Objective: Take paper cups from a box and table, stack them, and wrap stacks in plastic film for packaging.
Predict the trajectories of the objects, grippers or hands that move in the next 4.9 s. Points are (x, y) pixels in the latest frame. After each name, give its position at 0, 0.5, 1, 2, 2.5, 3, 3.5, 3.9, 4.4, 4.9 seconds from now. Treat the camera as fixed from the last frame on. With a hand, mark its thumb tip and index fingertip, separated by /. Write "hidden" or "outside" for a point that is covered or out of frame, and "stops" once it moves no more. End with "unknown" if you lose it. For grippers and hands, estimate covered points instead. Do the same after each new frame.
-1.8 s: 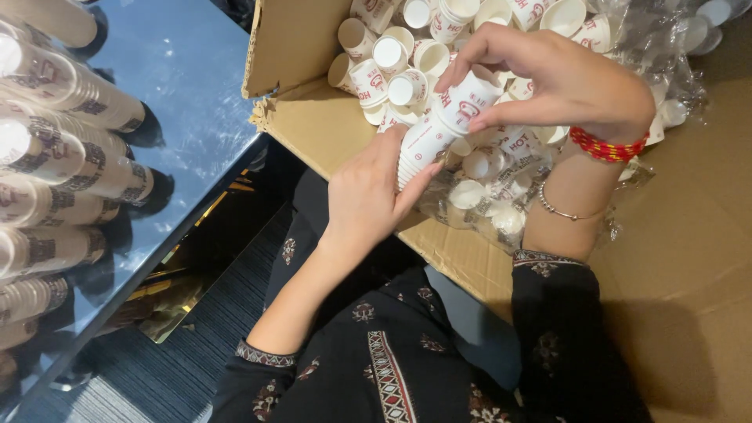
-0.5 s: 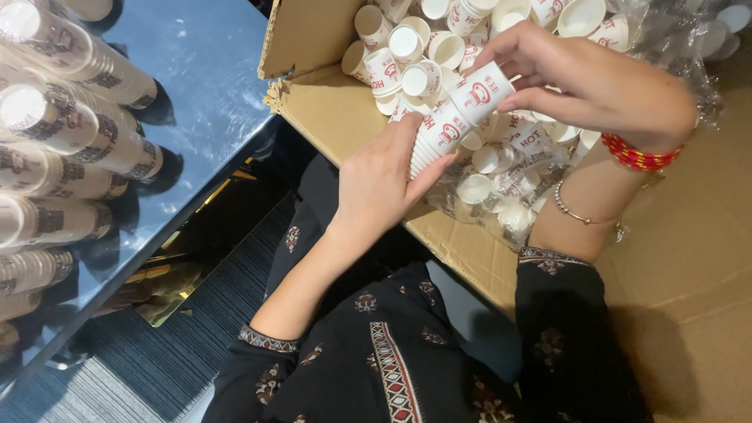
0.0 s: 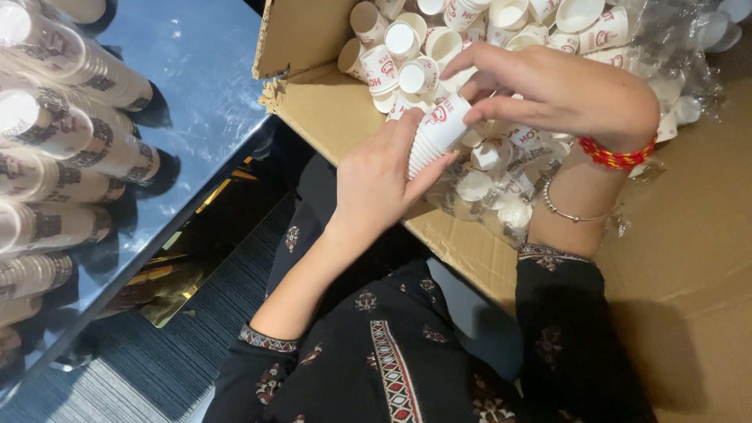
white paper cup with red print: hidden hidden (438, 25) outside (469, 91) hidden hidden hidden hidden hidden
right hand: (470, 105)/(453, 71) (475, 24)/(470, 0) (447, 60)/outside outside (489, 109)/(474, 73) (478, 38)/outside outside outside outside outside

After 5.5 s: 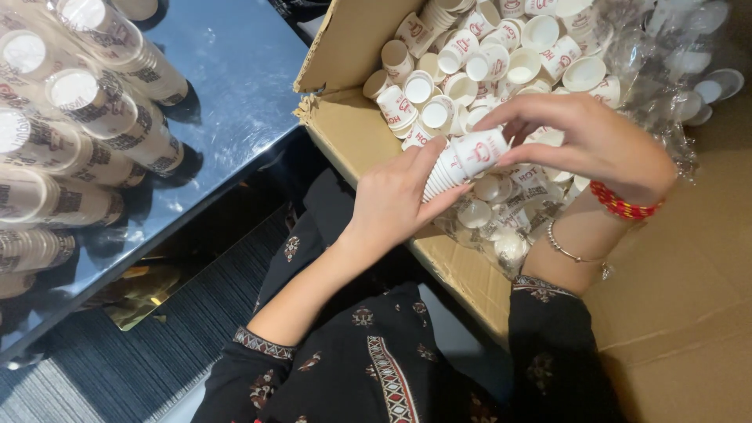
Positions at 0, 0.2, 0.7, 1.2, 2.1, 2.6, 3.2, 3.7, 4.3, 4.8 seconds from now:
tall stack of white paper cups: (448, 169) (455, 166) (456, 162) (454, 162) (464, 159) (460, 160) (462, 159) (223, 124) (198, 122) (253, 115)
white paper cup with red print: hidden hidden (476, 115) (513, 131) (482, 145) (478, 145) hidden hidden hidden hidden
white paper cup with red print: hidden hidden hidden hidden (505, 109) (541, 74) (488, 138) hidden hidden hidden
left hand: (467, 190)/(443, 136) (467, 189)/(444, 132) (465, 186)/(444, 130) (465, 187)/(442, 133) (464, 184)/(446, 132) (461, 185)/(442, 132) (473, 198)/(447, 115) (262, 132)/(187, 125) (241, 120)/(158, 118) (299, 135)/(245, 100)
right hand: (503, 158)/(480, 125) (494, 150)/(464, 107) (475, 129)/(477, 107) (546, 131)/(526, 97) (505, 111)/(514, 83) (539, 92)/(534, 39) (487, 176)/(481, 108) (528, 200)/(506, 108) (527, 192)/(511, 104) (489, 214)/(461, 119)

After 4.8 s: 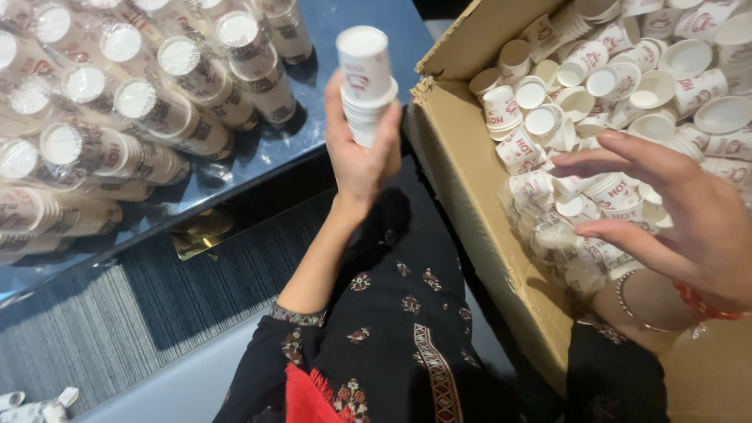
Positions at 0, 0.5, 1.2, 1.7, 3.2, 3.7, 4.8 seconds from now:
tall stack of white paper cups: (367, 87) (513, 204) (309, 77) (403, 121) (502, 172) (500, 140) (536, 155)
clear printed plastic sleeve: hidden hidden (547, 223) (559, 231) (610, 171) (530, 69) (550, 81)
left hand: (403, 116)/(363, 71) (515, 232)/(514, 172) (336, 93)/(298, 63) (394, 139)/(393, 95) (505, 207)/(514, 144) (490, 112)/(493, 110) (500, 92)/(499, 86)
right hand: (583, 235)/(595, 131) (542, 224)/(541, 168) (552, 208)/(529, 157) (561, 212)/(562, 201) (564, 173)/(556, 136) (545, 126)/(554, 109) (538, 173)/(551, 86)

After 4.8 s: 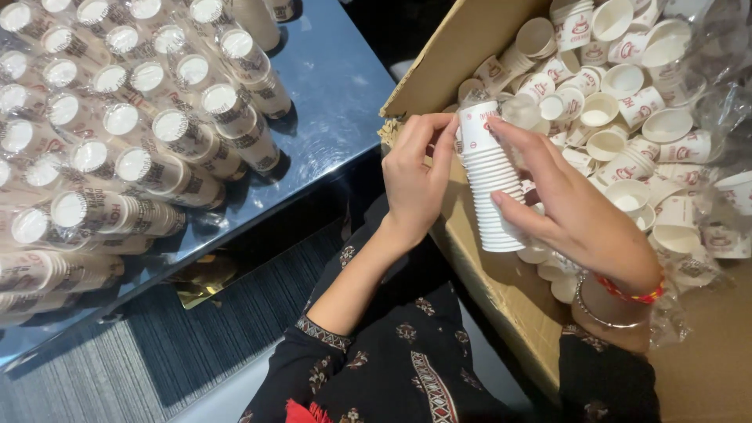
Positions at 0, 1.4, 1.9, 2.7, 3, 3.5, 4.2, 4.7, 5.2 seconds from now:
tall stack of white paper cups: (491, 179) (478, 174) (476, 152) (489, 216) (481, 229) (423, 232) (391, 287) (354, 270) (320, 186)
clear printed plastic sleeve: (493, 112) (470, 149) (472, 145) (501, 236) (507, 207) (435, 220) (393, 285) (354, 270) (313, 181)
left hand: (453, 125)/(452, 119) (477, 199)/(482, 186) (485, 218)/(498, 206) (502, 234)/(495, 166) (494, 257)/(473, 182) (443, 260)/(420, 180) (421, 296)/(405, 187) (424, 267)/(392, 216) (338, 194)/(358, 179)
right hand: (494, 196)/(492, 118) (512, 208)/(498, 119) (499, 198)/(499, 142) (528, 207)/(510, 178) (562, 218)/(562, 200) (463, 236)/(471, 204) (435, 289)/(426, 274) (422, 216)/(400, 206) (399, 250)/(364, 233)

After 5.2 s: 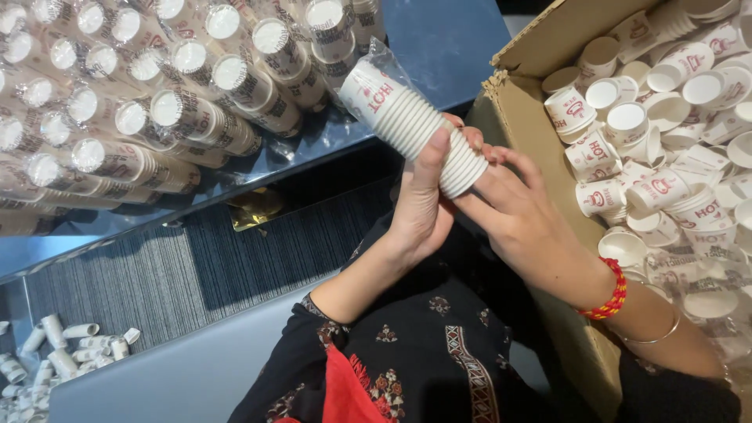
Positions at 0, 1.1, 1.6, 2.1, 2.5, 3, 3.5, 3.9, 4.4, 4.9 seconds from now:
tall stack of white paper cups: (414, 127) (411, 9) stops
clear printed plastic sleeve: (409, 120) (411, 9) stops
short stack of white paper cups: hidden hidden hidden hidden (640, 55) outside (740, 47) (611, 127) (592, 145) (572, 146)
white paper cup with red print: hidden hidden hidden hidden hidden hidden hidden hidden (643, 111) (579, 137)
left hand: (441, 135)/(457, 127) (436, 111)/(414, 73) (479, 131)/(531, 127) (501, 125)/(577, 134) (501, 124)/(577, 134) (498, 116)/(574, 131) (572, 137)/(561, 83) (613, 161)/(627, 84) (617, 160)/(618, 73) (597, 156)/(583, 114)
right hand: (479, 213)/(448, 187) (751, 142)/outside outside (677, 56)/(679, 34) (667, 49)/(662, 25) outside outside (659, 133)/(660, 78) (675, 119)/(686, 91) (614, 164)/(602, 150)

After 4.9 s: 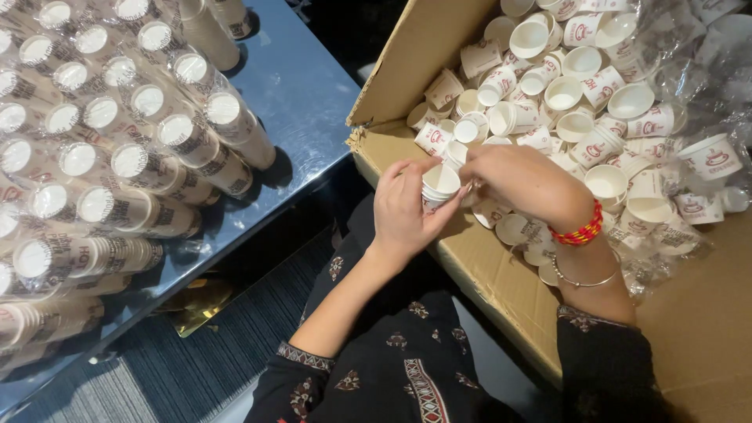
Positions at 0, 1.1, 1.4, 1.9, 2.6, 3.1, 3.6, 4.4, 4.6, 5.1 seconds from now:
white paper cup with red print: hidden (458, 130) (444, 178) hidden hidden hidden hidden hidden hidden hidden
white paper cup with red print: hidden hidden hidden hidden (483, 136) (463, 135) (461, 152) hidden hidden hidden
left hand: (463, 190)/(436, 161) (461, 189)/(426, 131) (463, 195)/(433, 132) (466, 190)/(437, 137) (467, 195)/(450, 142) (465, 193)/(431, 132) (467, 196)/(436, 132) (465, 194)/(446, 145) (466, 193)/(446, 145) (468, 195)/(451, 139)
right hand: (484, 188)/(471, 179) (480, 127)/(473, 116) (462, 182)/(454, 168) (475, 175)/(470, 161) (474, 143)/(484, 131) (481, 138)/(492, 139) (476, 162)/(478, 151) (483, 161)/(469, 148) (488, 136)/(479, 126) (494, 116)/(483, 108)

